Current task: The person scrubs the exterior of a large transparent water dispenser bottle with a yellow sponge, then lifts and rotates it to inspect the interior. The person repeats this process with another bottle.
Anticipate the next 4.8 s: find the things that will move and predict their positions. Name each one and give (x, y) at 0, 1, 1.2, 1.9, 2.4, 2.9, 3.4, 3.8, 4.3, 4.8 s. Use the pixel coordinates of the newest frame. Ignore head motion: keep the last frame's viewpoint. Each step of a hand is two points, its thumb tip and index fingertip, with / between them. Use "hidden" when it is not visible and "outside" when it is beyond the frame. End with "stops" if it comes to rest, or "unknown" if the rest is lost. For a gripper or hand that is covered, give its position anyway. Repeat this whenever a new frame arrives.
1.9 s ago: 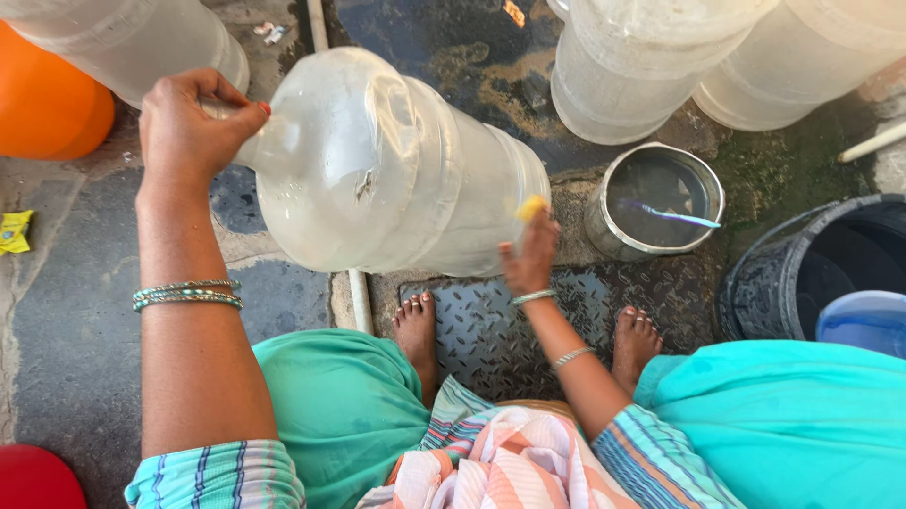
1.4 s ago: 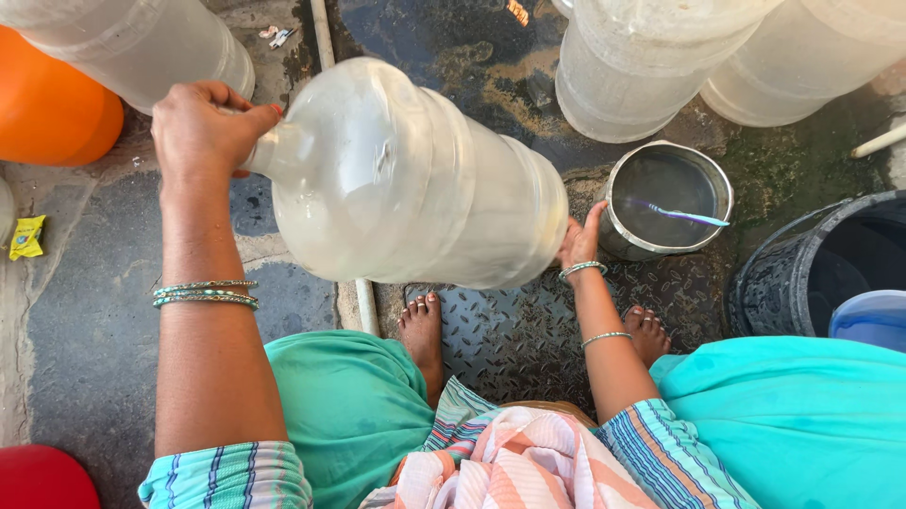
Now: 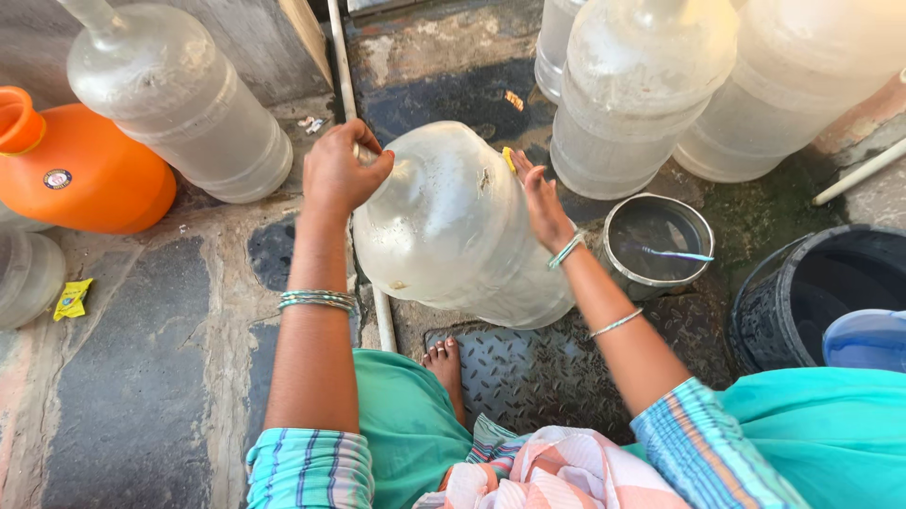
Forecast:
large transparent water bottle: (460, 223) (456, 200) (456, 207) (464, 194) (469, 194) (470, 191) (465, 194) stops
yellow sponge: (508, 158) (455, 243) (459, 122) (564, 211) (559, 195) (553, 214) (580, 253) (536, 205) (666, 208) (559, 224)
left hand: (390, 160)/(371, 156) (392, 143)/(374, 143) (403, 146)/(385, 143) (391, 153)/(382, 151) (369, 162)/(358, 160) (372, 162)/(356, 159) (366, 159)/(349, 156) (357, 158)/(340, 154) stops
right hand: (535, 172)/(516, 150) (431, 316)/(428, 252) (455, 151)/(450, 123) (563, 220)/(566, 197) (557, 218)/(565, 188) (538, 252)/(556, 218) (621, 237)/(572, 235) (532, 236)/(543, 204) (675, 219)/(666, 206) (556, 233)/(565, 215)

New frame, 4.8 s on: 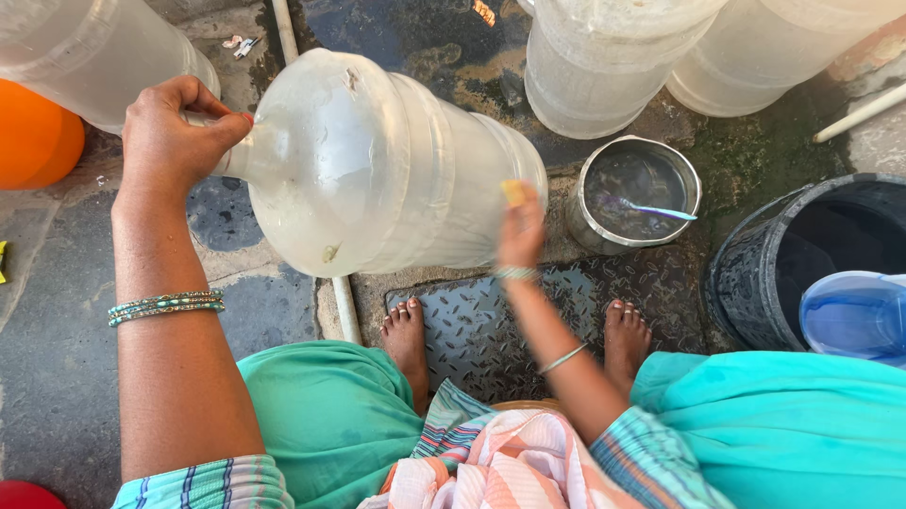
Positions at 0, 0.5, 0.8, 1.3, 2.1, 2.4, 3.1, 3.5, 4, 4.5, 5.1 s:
large transparent water bottle: (385, 167) (386, 160) (380, 173) (368, 167) (345, 181) (353, 173) (366, 186) (364, 170) (373, 166) (387, 153) (394, 171)
yellow sponge: (514, 192) (553, 196) (516, 201) (413, 215) (391, 98) (364, 266) (308, 249) (439, 185) (509, 179) (515, 189) (479, 188)
left hand: (244, 125)/(222, 118) (238, 124)/(217, 128) (239, 122)/(215, 116) (228, 115)/(203, 105) (247, 121)/(225, 112) (257, 106)/(226, 97) (289, 106)/(261, 97) (265, 104)/(232, 94) (265, 109)/(242, 107) (255, 109)/(228, 104) (241, 119)/(218, 115)
right hand: (510, 204)/(521, 181) (546, 201)/(545, 189) (577, 205)/(525, 205) (397, 291)/(422, 211) (419, 121)/(406, 75) (342, 330)/(349, 255) (278, 360)/(283, 267) (416, 243)/(447, 170) (509, 192)/(519, 158) (499, 219)/(523, 180) (589, 198)/(538, 201)

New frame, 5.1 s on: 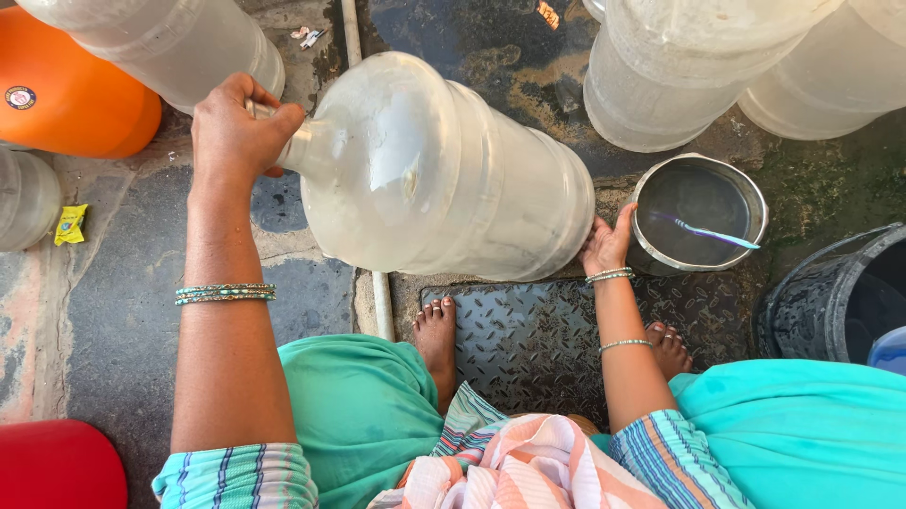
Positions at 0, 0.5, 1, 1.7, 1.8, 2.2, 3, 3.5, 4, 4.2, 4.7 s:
large transparent water bottle: (436, 170) (432, 165) (419, 182) (421, 190) (418, 182) (421, 181) (421, 182) (409, 191) (394, 177) (392, 176) (390, 171)
yellow sponge: (520, 191) (483, 188) (523, 198) (573, 211) (538, 192) (575, 203) (472, 139) (433, 128) (435, 188) (403, 241) (389, 219)
left hand: (294, 113)/(274, 108) (279, 119)/(262, 116) (272, 127)/(256, 131) (271, 131)/(245, 138) (268, 124)/(249, 136) (276, 120)/(250, 127) (303, 112)/(292, 112) (308, 112)/(291, 109) (317, 108)/(288, 95) (309, 99)/(281, 89) (323, 103)/(291, 92)
right hand: (637, 206)/(582, 206) (474, 259)/(501, 195) (620, 220)/(555, 220) (547, 237)/(573, 198) (515, 238)/(536, 188) (549, 220)/(564, 195) (471, 204)/(482, 136) (428, 201)/(453, 118) (384, 280)/(446, 193) (360, 329)/(401, 241) (376, 300)/(370, 225)

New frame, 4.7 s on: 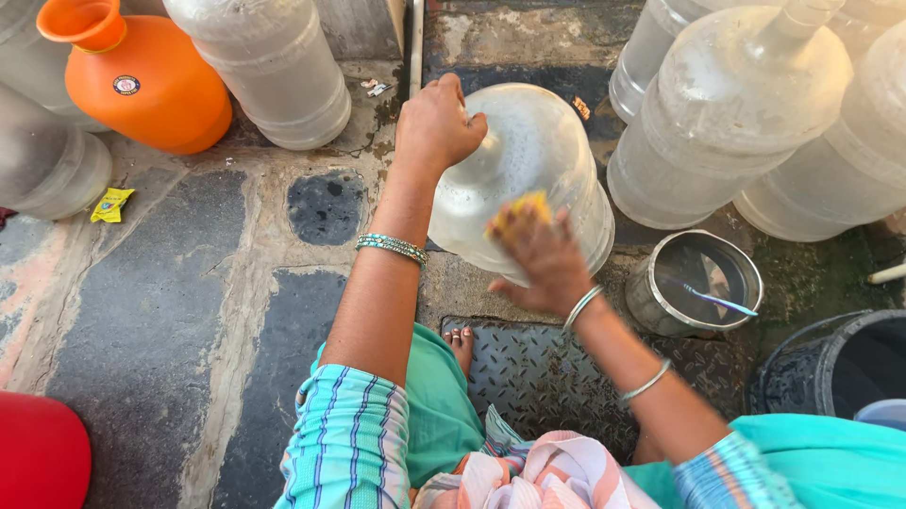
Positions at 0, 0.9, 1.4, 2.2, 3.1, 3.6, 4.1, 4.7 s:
large transparent water bottle: (518, 178) (526, 175) (529, 176) (542, 174) (539, 177) (535, 186) stops
yellow sponge: (520, 212) (520, 180) (531, 256) (591, 198) (625, 218) (606, 208) (579, 195) (567, 201)
left hand: (482, 116)/(458, 103) (499, 110)/(473, 95) (494, 114)/(474, 100) (481, 127)/(459, 114) (459, 132)/(446, 116) (447, 92)/(429, 104) (435, 95)/(419, 104) (428, 100)/(415, 110)
right hand: (491, 281)/(503, 215) (473, 261)/(503, 192) (498, 291)/(508, 259) (562, 264)/(591, 209) (612, 237)/(624, 218) (660, 254)/(607, 247) (567, 258)/(580, 207) (549, 266)/(564, 208)

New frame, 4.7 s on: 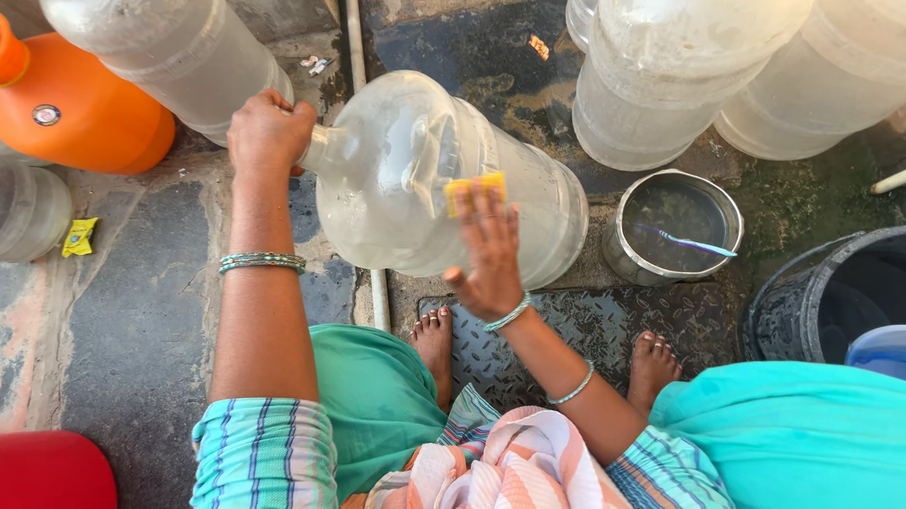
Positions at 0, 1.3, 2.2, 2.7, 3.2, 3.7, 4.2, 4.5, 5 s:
large transparent water bottle: (442, 180) (443, 171) (447, 163) (446, 161) (446, 157) (442, 152) (425, 155) (417, 171) (416, 176)
yellow sponge: (474, 192) (479, 196) (517, 191) (581, 207) (566, 189) (468, 173) (454, 179) (486, 217) (632, 231)
left hand: (301, 108)/(295, 119) (313, 112)/(291, 111) (317, 109)/(295, 113) (317, 108)/(291, 107) (348, 106)/(329, 101) (351, 102)/(331, 98) (353, 103)/(334, 100) (343, 109)/(325, 101) (347, 108)/(333, 102)
right hand: (461, 267)/(477, 198) (467, 275)/(479, 212) (500, 239)/(515, 198) (565, 217)/(585, 199) (547, 203)/(562, 173) (433, 241)/(468, 169) (412, 244)/(455, 183) (499, 228)/(498, 214) (630, 237)/(642, 224)

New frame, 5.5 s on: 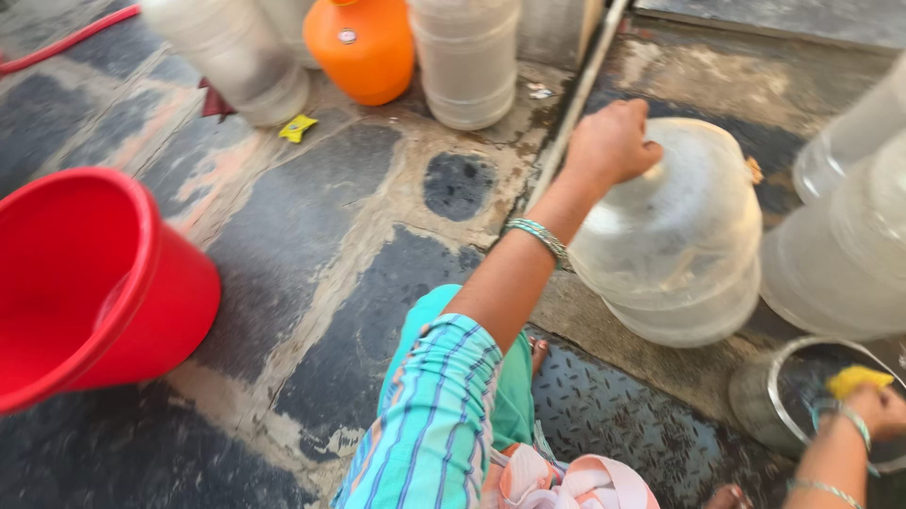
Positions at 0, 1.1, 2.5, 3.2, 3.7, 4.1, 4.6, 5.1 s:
large transparent water bottle: (668, 229) (688, 216) (693, 217) (689, 213) (657, 234) (670, 233) stops
yellow sponge: (855, 380) (661, 213) (769, 313) (768, 318) (766, 322) (748, 222) (693, 272) (764, 313)
left hand: (649, 142)/(633, 129) (669, 143)/(653, 131) (633, 143)/(623, 134) (615, 142)/(604, 132) (589, 134)/(577, 129) (614, 152)/(599, 143) (612, 144)/(593, 134) (610, 141)/(594, 133)
right hand: (861, 366)/(871, 358) (596, 278)/(648, 226) (750, 311)/(754, 304) (792, 336)/(735, 310) (761, 320)/(775, 315) (770, 235)/(752, 210) (617, 322)/(691, 271) (771, 324)/(763, 305)

